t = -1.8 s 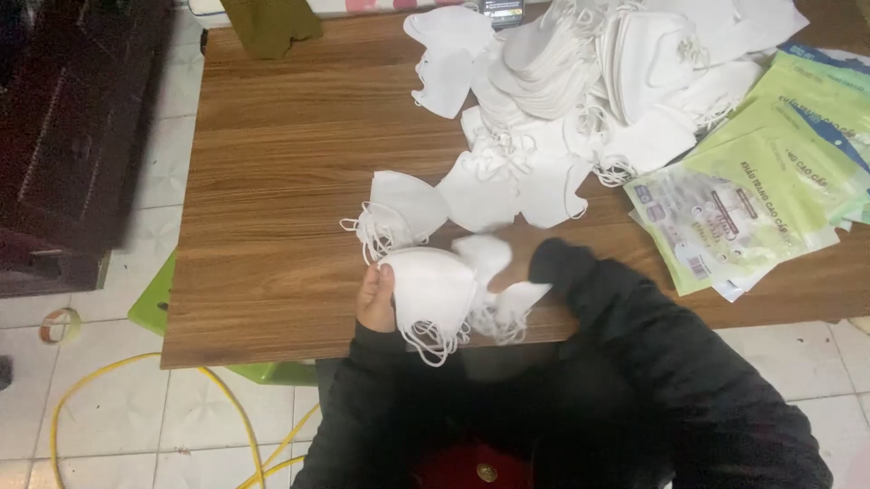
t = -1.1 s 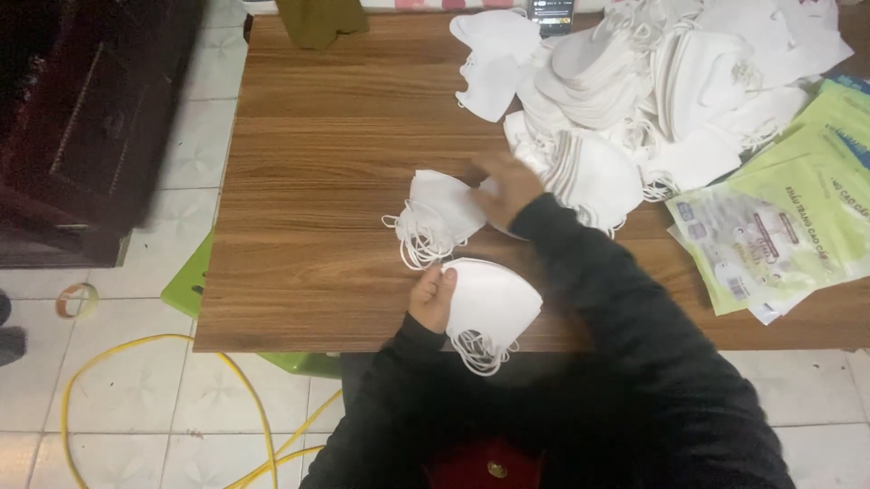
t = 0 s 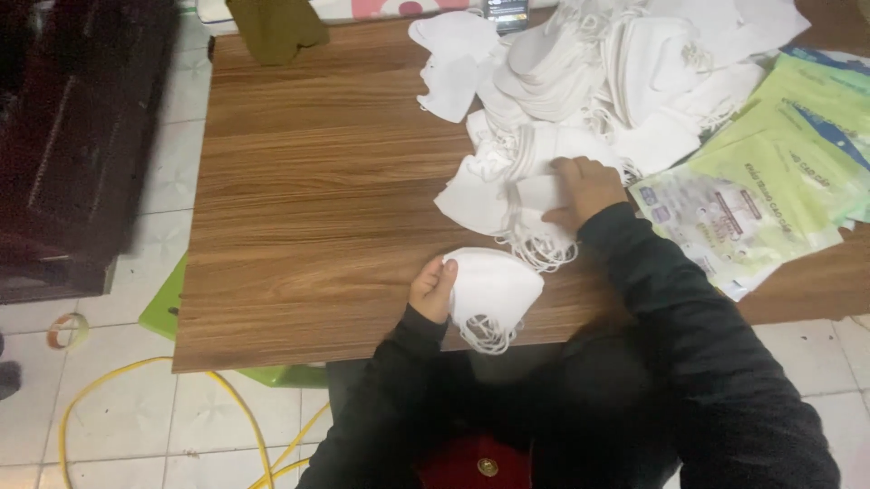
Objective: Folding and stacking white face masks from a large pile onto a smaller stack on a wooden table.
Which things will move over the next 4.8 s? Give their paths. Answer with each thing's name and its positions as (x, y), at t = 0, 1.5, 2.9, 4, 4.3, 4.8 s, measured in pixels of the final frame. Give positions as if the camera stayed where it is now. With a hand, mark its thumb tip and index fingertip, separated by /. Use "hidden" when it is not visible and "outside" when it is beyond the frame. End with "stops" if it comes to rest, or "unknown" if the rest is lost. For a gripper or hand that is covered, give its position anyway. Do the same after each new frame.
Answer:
stack of folded white face masks: (492, 289) (482, 282) (481, 286) (482, 283) (481, 288) (476, 280)
small stack of white face masks: (542, 211) (526, 235) stops
white face mask: hidden (531, 228) (487, 283) hidden hidden hidden
white face mask: hidden hidden (541, 215) (535, 189) (489, 267) (480, 276)
left hand: (449, 260)/(460, 256) (442, 255)/(450, 249) (454, 260)/(455, 249) (448, 257)/(452, 249) (445, 254)/(449, 244) (435, 249)/(443, 239)
right hand: (546, 217)/(554, 164) (529, 205)/(526, 196) (477, 257)/(482, 254) (556, 161)/(566, 154) (495, 243)/(501, 239) (483, 249)/(492, 247)

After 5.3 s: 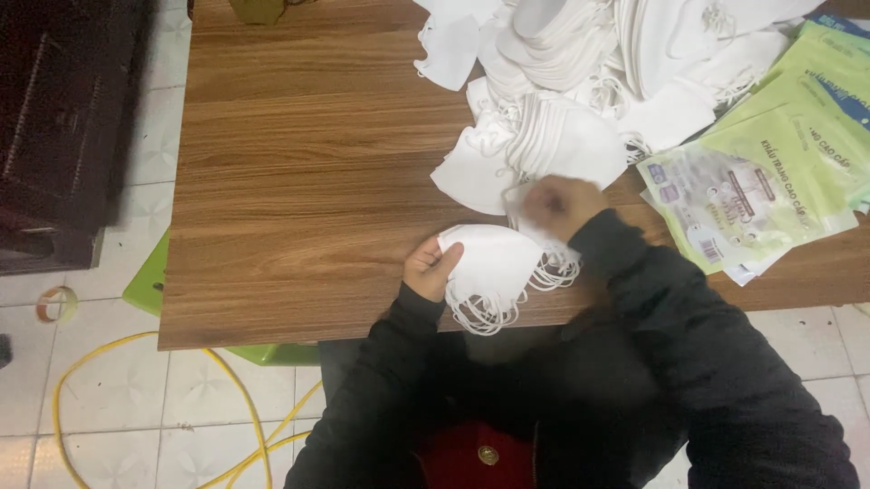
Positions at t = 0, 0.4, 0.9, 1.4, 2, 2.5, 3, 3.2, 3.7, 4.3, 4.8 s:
white face mask: (544, 232) (544, 232) (536, 223) (502, 261) (494, 269) hidden hidden hidden hidden hidden hidden
white face mask: hidden hidden hidden hidden hidden (539, 226) (539, 226) (538, 225) (553, 207) (517, 257) (496, 274)
left hand: (459, 244)/(458, 231) (461, 245)/(460, 232) (461, 246)/(460, 232) (457, 243)/(459, 231) (443, 237)/(458, 232) (458, 244)/(437, 209) (468, 258)/(464, 235) (469, 257)/(472, 244) (467, 257)/(470, 245) (449, 238)/(465, 241) (463, 246)/(468, 247)
right hand: (523, 214)/(527, 202) (544, 217)/(555, 189) (554, 206)/(558, 192) (500, 238)/(507, 229) (492, 250)/(501, 240) (534, 208)/(541, 196) (541, 220)/(547, 199) (551, 209)/(555, 194) (577, 188)/(583, 187) (517, 225)/(517, 209) (490, 237)/(490, 228)

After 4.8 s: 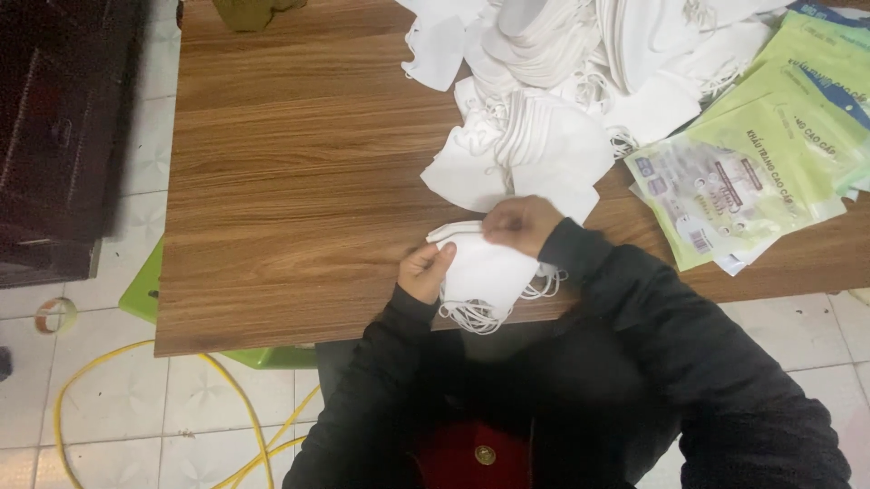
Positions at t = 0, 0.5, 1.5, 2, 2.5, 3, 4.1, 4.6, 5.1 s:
white face mask: (557, 194) (544, 199) (491, 264) (486, 270) hidden hidden hidden hidden hidden
white face mask: hidden hidden hidden hidden (527, 219) (526, 217) (490, 257) (486, 260) (485, 265)
left hand: (454, 245)/(460, 245) (451, 245)/(455, 243) (439, 237)/(456, 244) (448, 239)/(460, 239) (448, 243)/(457, 238) (448, 243)/(456, 236) (442, 239)/(454, 239) (438, 237)/(455, 238) (454, 243)/(460, 237)
right hand: (481, 235)/(481, 226) (547, 192)/(565, 152) (484, 240)/(490, 231) (479, 244)/(485, 234) (530, 217)/(536, 195) (532, 210)/(545, 204) (487, 224)/(489, 219) (485, 230)/(487, 224) (482, 231)/(482, 227)

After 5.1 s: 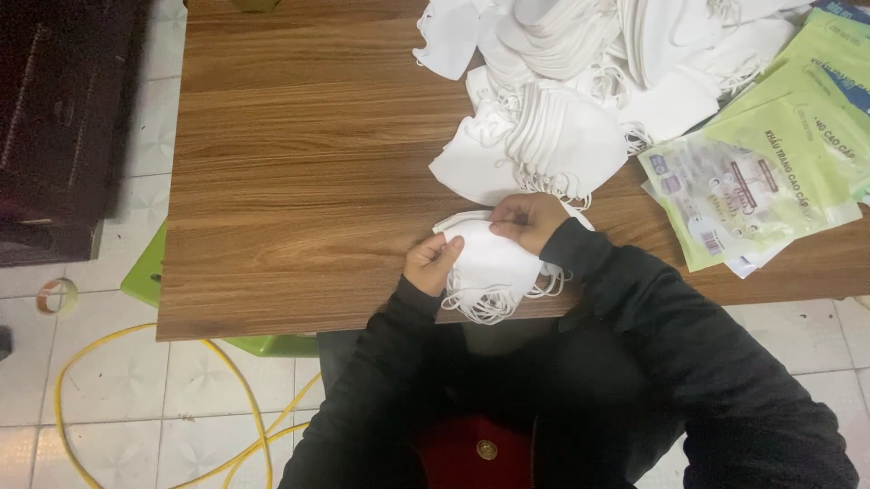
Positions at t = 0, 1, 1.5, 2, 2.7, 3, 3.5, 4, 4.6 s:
white face mask: hidden (536, 208) (552, 176) (499, 251) (490, 259) (480, 261) (502, 249) (492, 266) hidden
white face mask: hidden hidden (562, 219) (562, 219) (562, 219) (562, 219) (562, 219) (562, 219) (536, 219)
left hand: (462, 237)/(468, 232) (461, 238)/(467, 232) (459, 238)/(465, 232) (448, 230)/(461, 230) (443, 229)/(460, 230) (437, 226)/(453, 224) (441, 223)/(457, 224) (462, 239)/(463, 230) (460, 239)/(463, 229)
right hand: (490, 226)/(490, 222) (544, 190)/(548, 176) (572, 153)/(581, 136) (498, 223)/(500, 211) (489, 230)/(482, 214) (481, 232)/(477, 227) (500, 216)/(502, 205) (483, 231)/(487, 226) (536, 216)/(543, 188)

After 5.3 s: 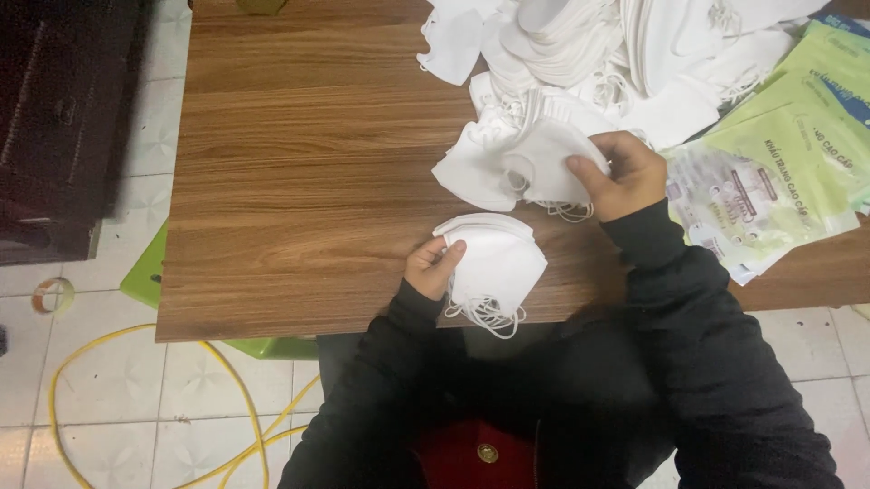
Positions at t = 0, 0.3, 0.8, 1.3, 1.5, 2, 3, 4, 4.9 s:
white face mask: (555, 164) (521, 239) (495, 263) hidden hidden hidden hidden hidden hidden
thin bunch of white face masks: hidden hidden hidden hidden hidden hidden hidden (507, 211) (550, 191)
left hand: (462, 241)/(466, 235) (459, 240)/(463, 234) (445, 234)/(462, 231) (447, 234)/(463, 232) (445, 237)/(461, 234) (444, 238)/(458, 239) (473, 251)/(469, 239) (445, 240)/(453, 232) (455, 250)/(457, 231)
right hand: (569, 157)/(583, 146) (529, 216)/(526, 182) (492, 237)/(490, 219) (484, 242)/(479, 216) (478, 244)/(470, 219) (478, 239)/(470, 231) (473, 237)/(472, 221) (512, 220)/(514, 183) (564, 178)/(573, 148)

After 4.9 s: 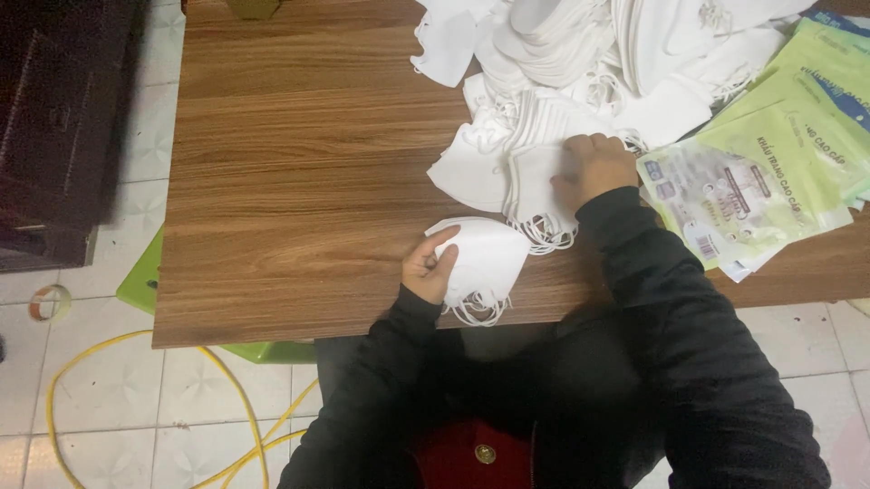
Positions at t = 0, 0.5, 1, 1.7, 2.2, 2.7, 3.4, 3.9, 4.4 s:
white face mask: (544, 179) (544, 182) (485, 264) hidden hidden hidden hidden hidden hidden
white face mask: hidden hidden (565, 174) (543, 179) (546, 160) (490, 258) (485, 264) hidden hidden
left hand: (453, 252)/(455, 233) (452, 243)/(456, 230) (431, 234)/(452, 241) (446, 238)/(453, 237) (446, 237)/(452, 237) (439, 236)/(456, 244) (452, 240)/(457, 234) stops
right hand: (561, 179)/(569, 149) (556, 160)/(561, 151) (479, 242)/(484, 231) (557, 172)/(563, 145) (570, 142)/(582, 129) (485, 238)/(489, 226) (477, 240)/(483, 228) (547, 180)/(559, 152) (556, 172)/(556, 162)

